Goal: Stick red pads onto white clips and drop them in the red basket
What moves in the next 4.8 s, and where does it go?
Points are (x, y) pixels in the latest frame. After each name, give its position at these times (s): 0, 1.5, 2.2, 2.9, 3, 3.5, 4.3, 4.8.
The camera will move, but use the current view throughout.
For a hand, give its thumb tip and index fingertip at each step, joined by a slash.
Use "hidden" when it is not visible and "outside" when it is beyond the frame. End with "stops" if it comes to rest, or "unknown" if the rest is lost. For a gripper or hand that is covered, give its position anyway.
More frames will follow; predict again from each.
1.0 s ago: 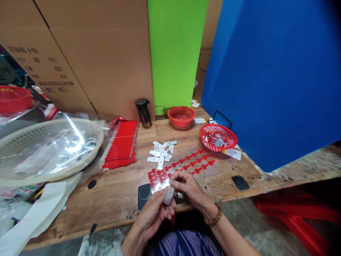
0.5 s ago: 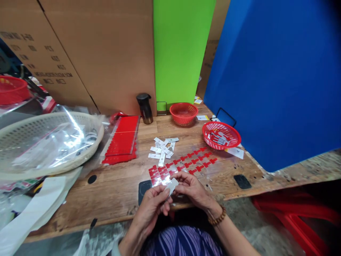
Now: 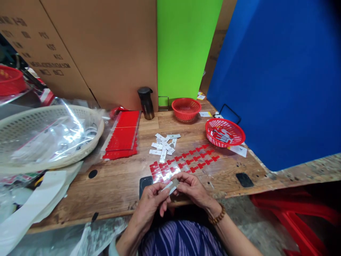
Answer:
white clip: (170, 188) (164, 164) (164, 164) (162, 164) (162, 164) (165, 177) (167, 186) (167, 186)
clear sheet of red pads: (185, 164) (195, 173) (196, 172) (196, 172) (197, 173) (197, 170) stops
red adhesive pad: hidden hidden hidden hidden hidden (174, 178) (171, 186) (172, 185)
left hand: (172, 188)/(172, 195) (166, 162)/(165, 163) (166, 162)/(165, 164) (166, 163)/(164, 163) (165, 163)/(164, 163) (168, 184)/(166, 176) (171, 192)/(168, 182) (172, 193)/(168, 182)
right hand: (177, 187)/(173, 177) (177, 168)/(174, 169) (177, 170)/(173, 167) (174, 172)/(174, 176) (175, 171)/(176, 175) (178, 177)/(179, 179) (178, 185)/(178, 188) (179, 185)/(178, 189)

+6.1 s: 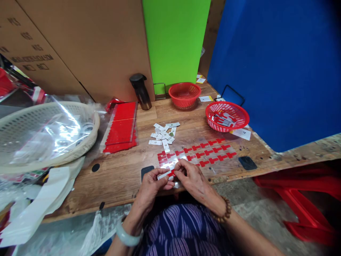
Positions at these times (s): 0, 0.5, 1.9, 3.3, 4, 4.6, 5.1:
white clip: (165, 174) (165, 174) (165, 177) (167, 179) (172, 188) (165, 189) (165, 190)
red adhesive pad: (172, 173) (172, 174) (172, 176) (174, 179) (175, 188) (168, 190) (168, 191)
left hand: (174, 176)/(169, 172) (173, 176)/(169, 171) (171, 180)/(169, 173) (173, 179)/(172, 176) (174, 182)/(174, 186) (172, 183)/(170, 189) (171, 184)/(170, 189)
right hand: (177, 171)/(176, 173) (178, 171)/(176, 173) (175, 169)/(175, 176) (177, 178)/(176, 184) (172, 192)/(174, 196) (169, 192)/(167, 199) (168, 190)/(170, 200)

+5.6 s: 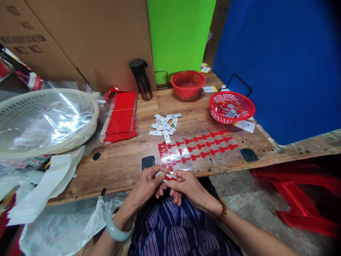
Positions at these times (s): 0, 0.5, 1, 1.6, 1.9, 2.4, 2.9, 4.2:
white clip: (167, 177) (166, 174) (166, 174) (167, 171) (168, 172) (178, 157) hidden hidden
red adhesive pad: (170, 178) (170, 176) (170, 175) (172, 172) (171, 172) (185, 157) hidden hidden
left hand: (170, 172)/(170, 175) (168, 167)/(167, 171) (168, 169)/(168, 172) (169, 166)/(169, 168) (170, 166)/(169, 169) (168, 161)/(169, 157) (177, 168)/(179, 161) (170, 170)/(175, 165)
right hand: (166, 182)/(170, 185) (169, 181)/(170, 181) (169, 181)/(169, 174) (174, 180)/(172, 166) (175, 172)/(173, 170) (189, 153)/(190, 154) (206, 114)/(209, 112) (172, 127)/(172, 128)

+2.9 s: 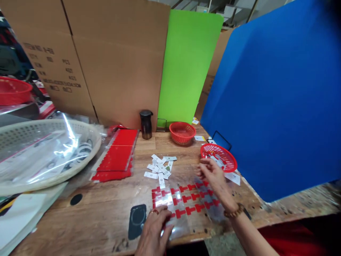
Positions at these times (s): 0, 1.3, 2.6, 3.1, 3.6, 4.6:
white clip: hidden (164, 170) (177, 223) (169, 221) (144, 206) (152, 206)
left hand: (171, 225)/(172, 214) (162, 227)/(168, 220) (179, 224)/(179, 225) (174, 222)/(171, 225) (148, 207)/(145, 205) (157, 205)/(156, 203)
right hand: (199, 165)/(201, 162) (168, 171)/(168, 172) (182, 219)/(175, 214) (180, 216)/(173, 206) (183, 205)/(179, 202) (165, 228)/(159, 223)

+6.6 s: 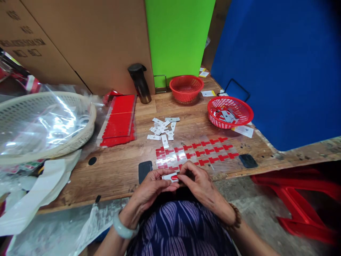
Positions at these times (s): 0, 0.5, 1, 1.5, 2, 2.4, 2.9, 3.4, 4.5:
white clip: (169, 178) (170, 178) (170, 177) (169, 177) (168, 174) (167, 175) (167, 175) (165, 175) (161, 176)
left hand: (175, 182)/(176, 172) (176, 182)/(177, 173) (177, 182)/(177, 172) (178, 177)/(175, 172) (175, 175)/(172, 169) (173, 176)/(171, 169) (173, 175)/(171, 170) (171, 176)/(168, 171) (170, 176)/(167, 171)
right hand: (181, 175)/(183, 177) (181, 175)/(182, 178) (182, 175)/(182, 178) (180, 176)/(180, 179) (180, 175)/(179, 177) (180, 173)/(178, 175) (179, 172)/(177, 175) (182, 166)/(181, 160) (167, 175)/(169, 174)

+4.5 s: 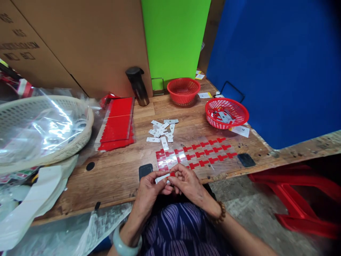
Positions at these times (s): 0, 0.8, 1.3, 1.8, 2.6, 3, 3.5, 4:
white clip: (163, 179) (196, 139) hidden hidden hidden hidden hidden hidden
white clip: (165, 144) (165, 144) (165, 144) (163, 141) (161, 170) (148, 155) (154, 144) (158, 142)
red adhesive pad: (171, 176) (202, 143) hidden hidden hidden hidden hidden hidden
left hand: (172, 178)/(168, 174) (173, 172)/(168, 166) (172, 172)/(168, 167) (172, 173)/(169, 168) (165, 166)/(163, 163) (150, 155)/(148, 153) (156, 144)/(153, 142) (158, 144)/(156, 142)
right hand: (169, 177)/(171, 176) (205, 142)/(205, 144) (177, 140)/(176, 139) (166, 147)/(162, 143) (165, 162)/(162, 165) (167, 153)/(164, 153) (166, 152)/(163, 153) (167, 156)/(164, 160)

